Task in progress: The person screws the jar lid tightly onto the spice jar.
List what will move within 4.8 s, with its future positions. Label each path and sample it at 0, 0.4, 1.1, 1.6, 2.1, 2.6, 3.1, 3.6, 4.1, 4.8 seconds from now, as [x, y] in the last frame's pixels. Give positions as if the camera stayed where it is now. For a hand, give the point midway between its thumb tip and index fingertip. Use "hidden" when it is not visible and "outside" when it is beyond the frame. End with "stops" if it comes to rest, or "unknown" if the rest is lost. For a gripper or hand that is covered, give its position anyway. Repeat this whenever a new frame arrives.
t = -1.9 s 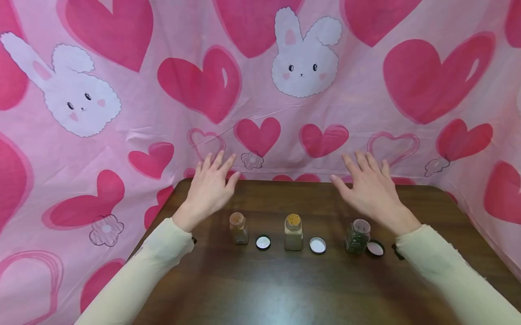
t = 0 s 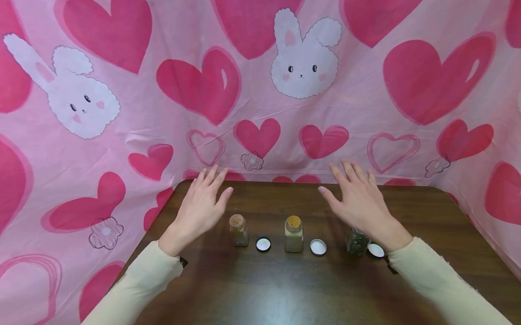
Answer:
left hand: [228, 181] [228, 186] [226, 193] [225, 199] [227, 209] [227, 213] [227, 219] [227, 222] [226, 223] [227, 226]

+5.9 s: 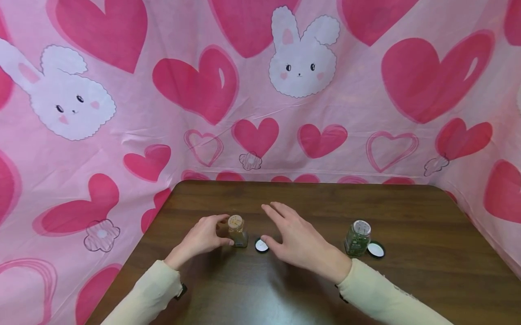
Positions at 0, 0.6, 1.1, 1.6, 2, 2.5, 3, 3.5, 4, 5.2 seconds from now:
left hand: [230, 232] [231, 233] [233, 235] [235, 239] stops
right hand: [261, 224] [259, 228] [258, 235] [253, 241] [252, 244] [254, 248] stops

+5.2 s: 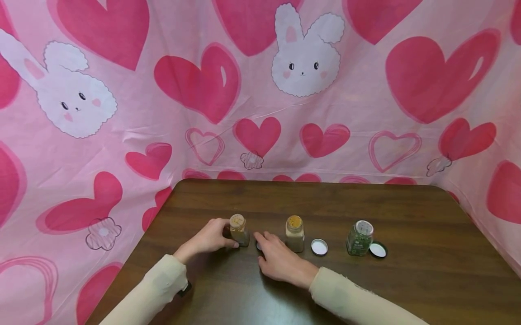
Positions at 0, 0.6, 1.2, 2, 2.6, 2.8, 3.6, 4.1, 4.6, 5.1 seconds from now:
black jar lid with white lining: [258, 246] [260, 246] [257, 248] [257, 248] [256, 248] [256, 247] [256, 241] [255, 239] [254, 235] [253, 231]
right hand: [256, 249] [257, 246] [258, 248] [259, 251] [258, 254] [258, 252] [257, 244] [255, 243] [253, 237] [252, 233]

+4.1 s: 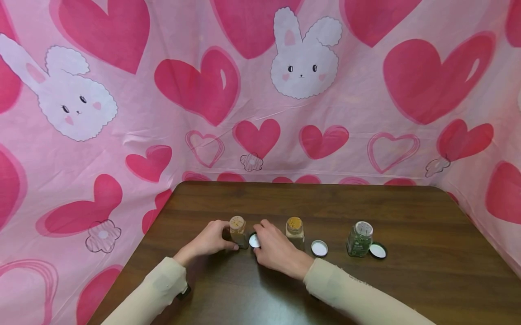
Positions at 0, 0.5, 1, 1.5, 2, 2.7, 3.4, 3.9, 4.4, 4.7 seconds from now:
black jar lid with white lining: [255, 240] [254, 237] [253, 233] [253, 230] [252, 229] stops
right hand: [255, 244] [253, 238] [252, 235] [252, 232] [250, 231] [250, 231] [248, 230] [247, 228] stops

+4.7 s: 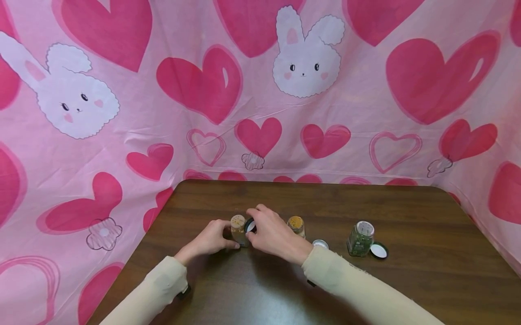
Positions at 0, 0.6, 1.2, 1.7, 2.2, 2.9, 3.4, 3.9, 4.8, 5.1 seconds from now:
black jar lid with white lining: [250, 226] [248, 224] [246, 222] [243, 221] [242, 221] [239, 221] stops
right hand: [246, 225] [242, 225] [239, 223] [237, 221] [235, 221] [233, 221] stops

